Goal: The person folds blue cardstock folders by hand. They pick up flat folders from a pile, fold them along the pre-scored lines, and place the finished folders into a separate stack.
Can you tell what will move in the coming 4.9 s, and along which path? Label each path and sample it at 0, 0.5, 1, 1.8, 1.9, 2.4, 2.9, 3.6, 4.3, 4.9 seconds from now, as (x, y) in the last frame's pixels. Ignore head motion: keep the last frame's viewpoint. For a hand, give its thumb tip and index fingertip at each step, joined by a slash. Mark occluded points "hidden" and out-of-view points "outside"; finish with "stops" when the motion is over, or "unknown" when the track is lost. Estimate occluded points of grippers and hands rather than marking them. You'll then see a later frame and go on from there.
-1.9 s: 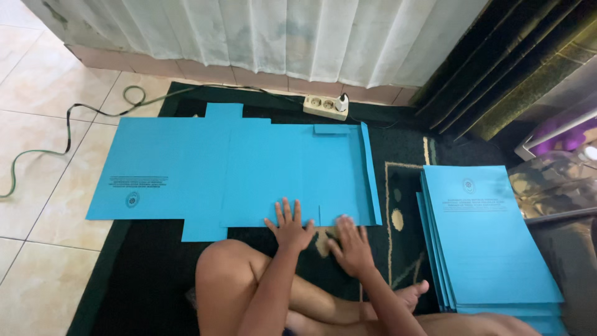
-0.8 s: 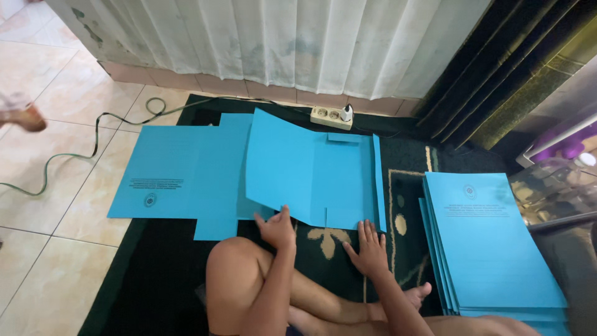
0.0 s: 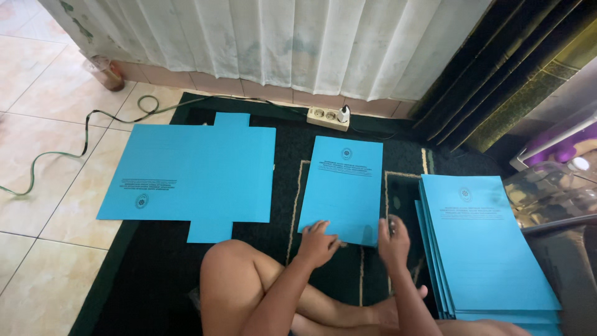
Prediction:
blue cardstock folder: (342, 190) (342, 187) (342, 182) (342, 185) (341, 185) (343, 181) (343, 181) (343, 185) (419, 210) (478, 231)
left hand: (339, 241)/(336, 239) (331, 222)/(314, 207) (335, 225)/(317, 203) (336, 225)/(318, 198) (336, 224)/(317, 197) (340, 218)/(337, 199) (381, 167)/(384, 155) (318, 220)/(303, 203) (383, 251)/(371, 234) (274, 208)/(246, 185)
right hand: (380, 222)/(387, 216) (367, 228)/(380, 217) (347, 221)/(364, 205) (353, 151)/(369, 138) (354, 158)/(372, 145) (342, 221)/(360, 203) (341, 220)/(362, 199) (345, 218)/(357, 204) (473, 244)/(484, 223) (415, 231)/(439, 232)

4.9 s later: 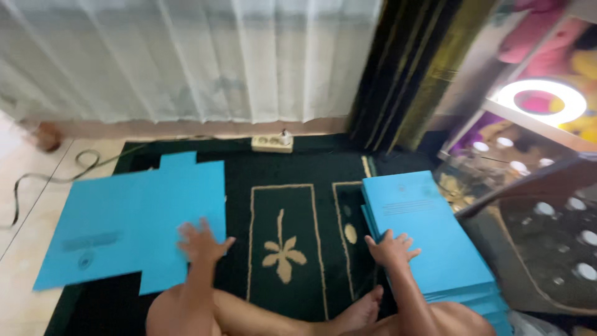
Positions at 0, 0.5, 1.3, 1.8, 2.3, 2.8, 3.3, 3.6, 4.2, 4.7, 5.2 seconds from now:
blue cardstock folder: (140, 222) (181, 217) (263, 223) (275, 181) (273, 226) (253, 239) (249, 238) (246, 242) (247, 239) (248, 236) (247, 233)
left hand: (231, 239)/(200, 222) (267, 248)/(241, 230) (314, 288)/(311, 281) (324, 291)/(322, 267) (322, 294)/(314, 258) (309, 275)/(301, 252) (353, 248)/(343, 227) (356, 224)/(340, 205) (329, 219)/(322, 198) (295, 315)/(294, 265) (293, 322)/(309, 273)
right hand: (367, 238)/(390, 234) (322, 257)/(327, 229) (332, 250)/(317, 243) (354, 212)/(358, 206) (342, 237)/(358, 219) (327, 241)/(333, 223) (311, 268)/(320, 236) (308, 268)/(318, 240) (306, 262)/(322, 231) (308, 261)/(321, 236) (332, 259)/(334, 251)

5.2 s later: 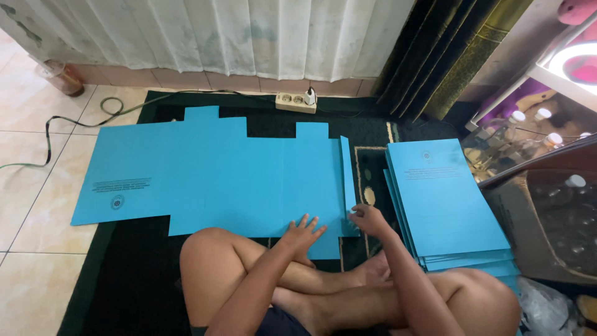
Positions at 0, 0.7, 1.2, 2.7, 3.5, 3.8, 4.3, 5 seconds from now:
blue cardstock folder: (269, 187) (270, 185) (280, 179) (283, 185) (281, 183) (277, 182) (290, 180) (320, 178)
left hand: (311, 268)/(327, 226) (320, 262)/(335, 228) (322, 222)/(336, 206) (333, 239)/(337, 222) (329, 247)/(336, 227) (326, 250)/(333, 222) (243, 183)/(218, 190) (294, 165)/(297, 164)
right hand: (350, 215)/(351, 208) (340, 213)/(347, 208) (339, 211)/(347, 207) (334, 130)/(333, 137) (270, 156)/(284, 140) (278, 183)/(279, 170) (357, 205)/(365, 204) (356, 207)/(366, 189)

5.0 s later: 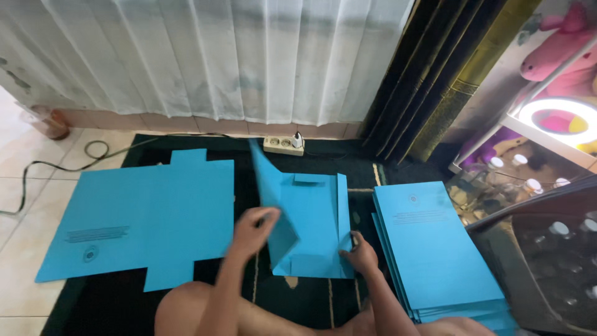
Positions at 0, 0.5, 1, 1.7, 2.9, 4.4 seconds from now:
blue cardstock folder: (303, 224) (312, 221) (309, 220) (311, 215) (316, 222) (411, 242)
left hand: (276, 215)/(279, 212) (305, 256)/(293, 234) (303, 254)/(285, 228) (304, 250)/(288, 225) (308, 186)/(292, 170) (348, 262)/(336, 255)
right hand: (341, 252)/(352, 233) (343, 233)/(355, 224) (322, 218)/(341, 204) (287, 205)/(294, 186) (306, 260)/(326, 241) (361, 242)/(395, 245)

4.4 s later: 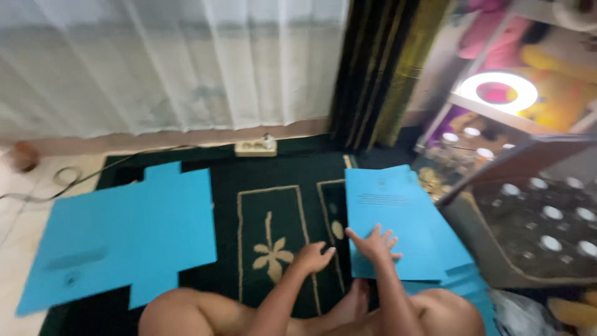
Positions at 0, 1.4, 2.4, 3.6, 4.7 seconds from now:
blue cardstock folder: (392, 222) (411, 219) stops
blue cardstock folder: (126, 238) (247, 217) (271, 223) (251, 224) (243, 226)
left hand: (334, 248)/(324, 244) (324, 291)/(328, 273) (321, 297)/(327, 273) (338, 210)/(328, 191) (278, 308)/(283, 258)
right hand: (345, 228)/(379, 228) (330, 225)/(319, 213) (334, 227)/(339, 207) (290, 255)/(299, 230) (284, 285)/(297, 289)

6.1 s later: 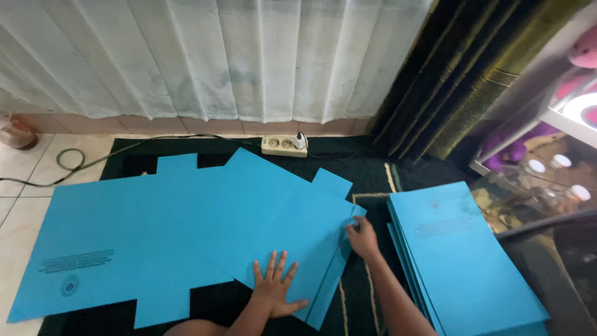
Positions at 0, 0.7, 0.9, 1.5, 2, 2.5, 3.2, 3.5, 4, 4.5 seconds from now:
blue cardstock folder: (275, 229) (274, 225) (271, 226) (271, 229) (275, 229) (267, 226) (311, 240) (311, 238) stops
left hand: (309, 302)/(297, 262) (306, 301)/(295, 256) (301, 291)/(294, 257) (291, 280)/(289, 253) (229, 253)/(207, 263) (234, 249)/(220, 251) (288, 296)/(285, 284) (299, 286)/(284, 258) (304, 291)/(289, 262) (301, 287)/(288, 257)
right hand: (347, 225)/(353, 218) (297, 202)/(313, 188) (270, 202)/(286, 180) (272, 272)/(266, 255) (325, 289)/(332, 276) (324, 293)/(331, 275) (372, 258)/(373, 251) (297, 295)/(308, 266) (310, 196)/(332, 182) (305, 205)/(320, 187)

